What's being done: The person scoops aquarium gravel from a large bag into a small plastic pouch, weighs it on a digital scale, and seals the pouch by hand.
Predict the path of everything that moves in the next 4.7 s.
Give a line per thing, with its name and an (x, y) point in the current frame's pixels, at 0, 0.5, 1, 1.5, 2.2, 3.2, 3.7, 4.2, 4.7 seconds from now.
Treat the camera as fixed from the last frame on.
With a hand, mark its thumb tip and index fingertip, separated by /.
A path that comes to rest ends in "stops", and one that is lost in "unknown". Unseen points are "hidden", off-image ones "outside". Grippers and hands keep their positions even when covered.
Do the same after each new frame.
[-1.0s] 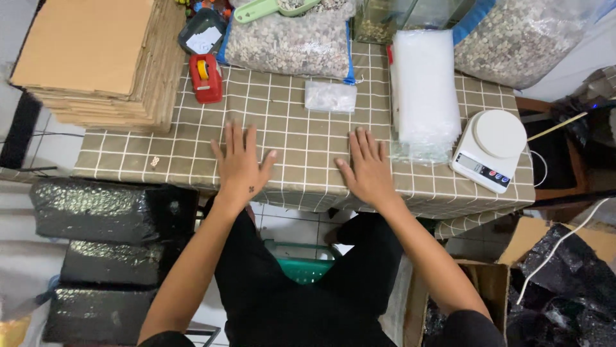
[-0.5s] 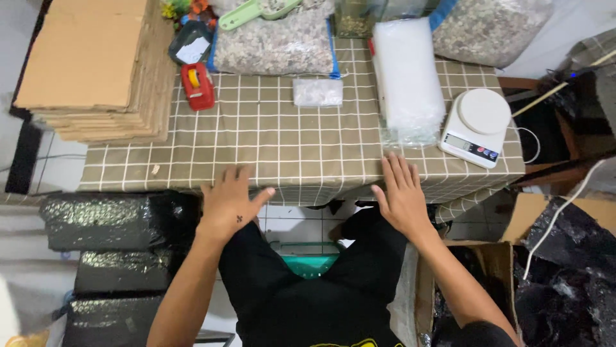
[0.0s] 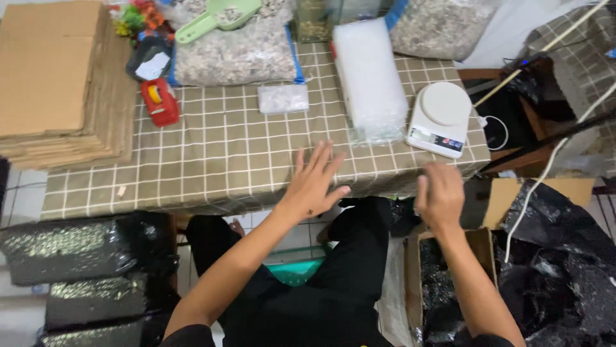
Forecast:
brown checkered tablecloth: (265, 149) (280, 145) (273, 144) (271, 148) (256, 156) (265, 149) stops
left hand: (348, 190)/(343, 155) (366, 177)/(362, 146) (270, 169)/(252, 142) (116, 207)/(104, 204) (40, 218)/(45, 215) (90, 212)/(42, 205) (196, 173)/(164, 156) (189, 185)/(177, 184) (249, 102)/(256, 96)
right hand: (416, 177)/(423, 164) (461, 165)/(478, 151) (462, 168)/(478, 152) (461, 166)/(471, 152) (460, 167)/(468, 153) (461, 166)/(471, 151) (462, 165)/(474, 152) (467, 166)/(475, 152) (456, 139)/(453, 126)

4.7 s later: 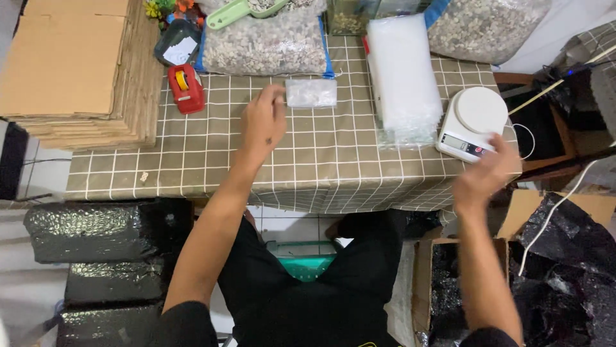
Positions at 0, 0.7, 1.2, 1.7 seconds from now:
left hand: (277, 99)/(285, 92) (312, 104)/(309, 78) (310, 99)/(305, 74) (318, 149)/(292, 123)
right hand: (494, 154)/(490, 139) (317, 115)/(330, 88) (329, 138)/(335, 112) (343, 214)/(350, 185)

